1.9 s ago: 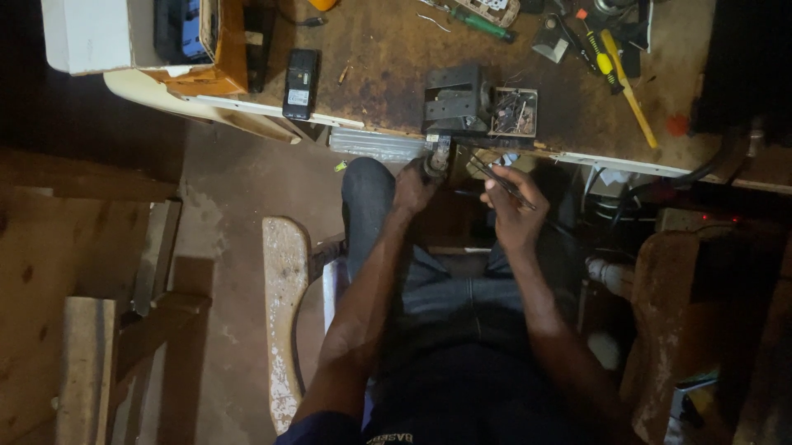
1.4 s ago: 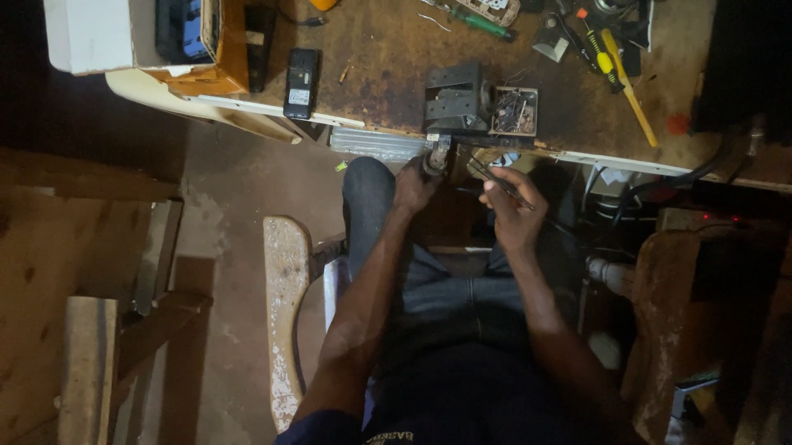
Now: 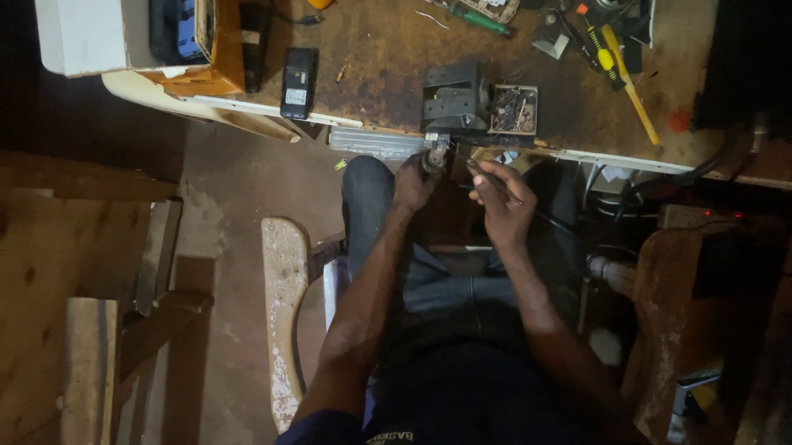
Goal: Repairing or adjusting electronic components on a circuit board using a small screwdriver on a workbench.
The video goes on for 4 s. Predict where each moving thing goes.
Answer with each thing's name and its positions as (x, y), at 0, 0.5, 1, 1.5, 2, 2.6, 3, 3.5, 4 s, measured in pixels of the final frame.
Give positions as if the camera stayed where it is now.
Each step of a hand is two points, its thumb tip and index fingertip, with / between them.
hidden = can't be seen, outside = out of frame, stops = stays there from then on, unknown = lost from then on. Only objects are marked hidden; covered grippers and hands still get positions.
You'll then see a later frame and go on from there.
thin dark metal tweezers: (493, 180) (501, 180) (504, 186) (469, 204) (435, 218) (470, 180) (471, 173) stops
right hand: (478, 177)/(483, 164) (489, 178)/(493, 166) (491, 185)/(497, 178) (467, 214)/(457, 189) (442, 228)/(433, 209) (468, 192)/(475, 183) (467, 183)/(469, 173) stops

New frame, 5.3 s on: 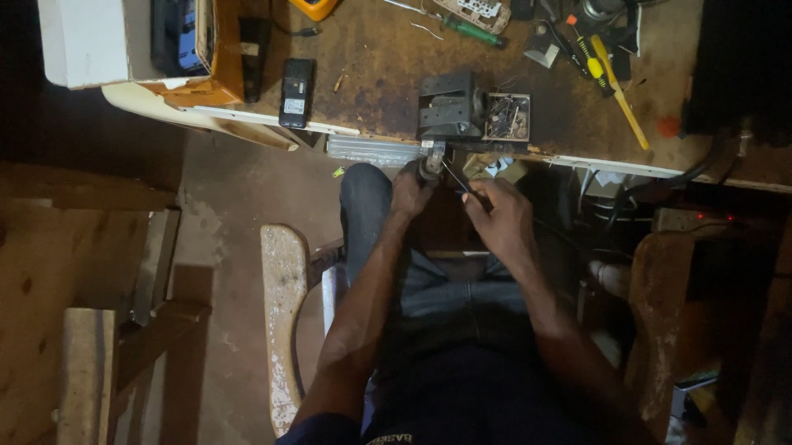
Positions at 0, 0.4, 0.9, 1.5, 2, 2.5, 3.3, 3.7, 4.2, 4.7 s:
thin dark metal tweezers: (464, 185) (466, 179) (463, 175) (469, 180) (472, 181) (468, 181) (445, 185) stops
right hand: (466, 199)/(469, 187) (468, 190)/(471, 181) (463, 183)/(465, 173) (471, 192)/(474, 182) (470, 194)/(479, 184) (462, 195)/(475, 192) (442, 194)/(454, 198) (440, 194)/(455, 195) (439, 191)/(452, 199) (441, 191)/(451, 200)

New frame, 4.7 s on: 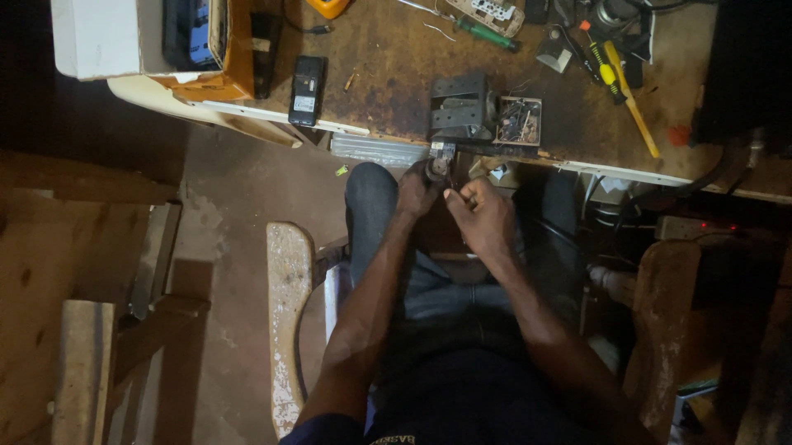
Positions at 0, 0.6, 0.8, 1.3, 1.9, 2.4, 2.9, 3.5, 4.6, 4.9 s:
thin dark metal tweezers: (452, 187) (465, 183) (462, 184) (460, 186) (452, 186) (450, 185) (450, 185) (450, 186) (413, 215) (421, 210)
right hand: (451, 193)/(462, 202) (464, 193)/(475, 197) (461, 196)/(474, 193) (458, 198)/(467, 202) (449, 195)/(462, 204) (450, 190)/(460, 203) (448, 192)/(458, 202) (449, 194)/(459, 203) (411, 232)/(422, 222) (419, 226)/(429, 217)

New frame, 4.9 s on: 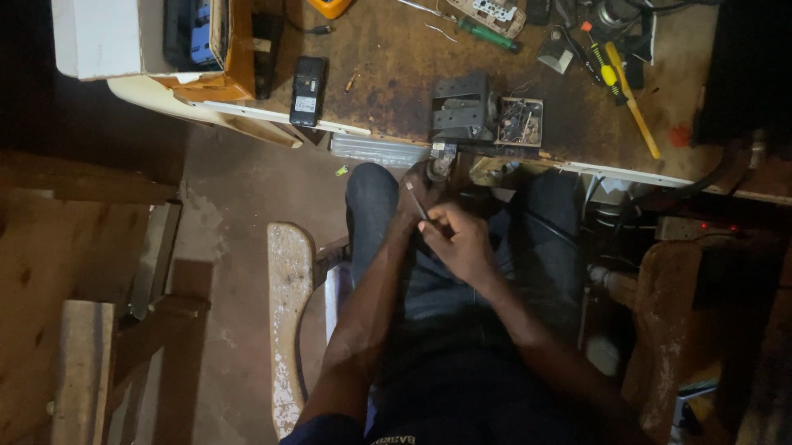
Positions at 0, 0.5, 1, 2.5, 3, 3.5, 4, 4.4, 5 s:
thin dark metal tweezers: (421, 210) (454, 194) (453, 190) (455, 190) (466, 181) (454, 188) (450, 188) (452, 188) (468, 182)
right hand: (419, 227)/(429, 217) (460, 202)/(456, 197) (449, 201)/(458, 201) (453, 199)/(459, 200) (462, 195)/(466, 192) (448, 200)/(462, 194) (447, 196)/(459, 191) (449, 194)/(460, 190) (464, 193)/(473, 190)

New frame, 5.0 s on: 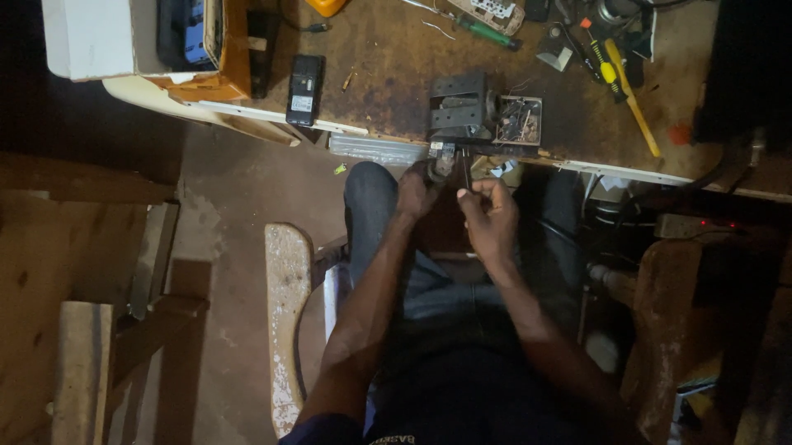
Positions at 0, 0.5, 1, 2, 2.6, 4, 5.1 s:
thin dark metal tweezers: (467, 182) (460, 184) (450, 188) stops
right hand: (463, 194)/(472, 190) (456, 196)/(467, 193) (444, 199)/(459, 194) stops

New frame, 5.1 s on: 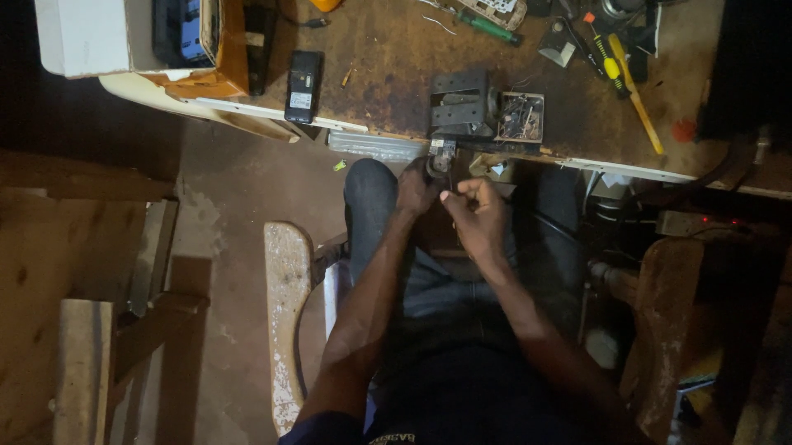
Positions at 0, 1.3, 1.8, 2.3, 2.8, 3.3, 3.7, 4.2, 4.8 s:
thin dark metal tweezers: (450, 187) (450, 186) (452, 187) (458, 184) (450, 189) (451, 185) (452, 185) (476, 189) (555, 170)
right hand: (445, 195)/(458, 189) (446, 192)/(459, 189) (447, 192)/(458, 188) (454, 192)/(466, 188) (445, 195)/(458, 191) (446, 191)/(458, 189) (447, 191)/(458, 189) (471, 201)/(483, 198) (547, 177)/(556, 180)

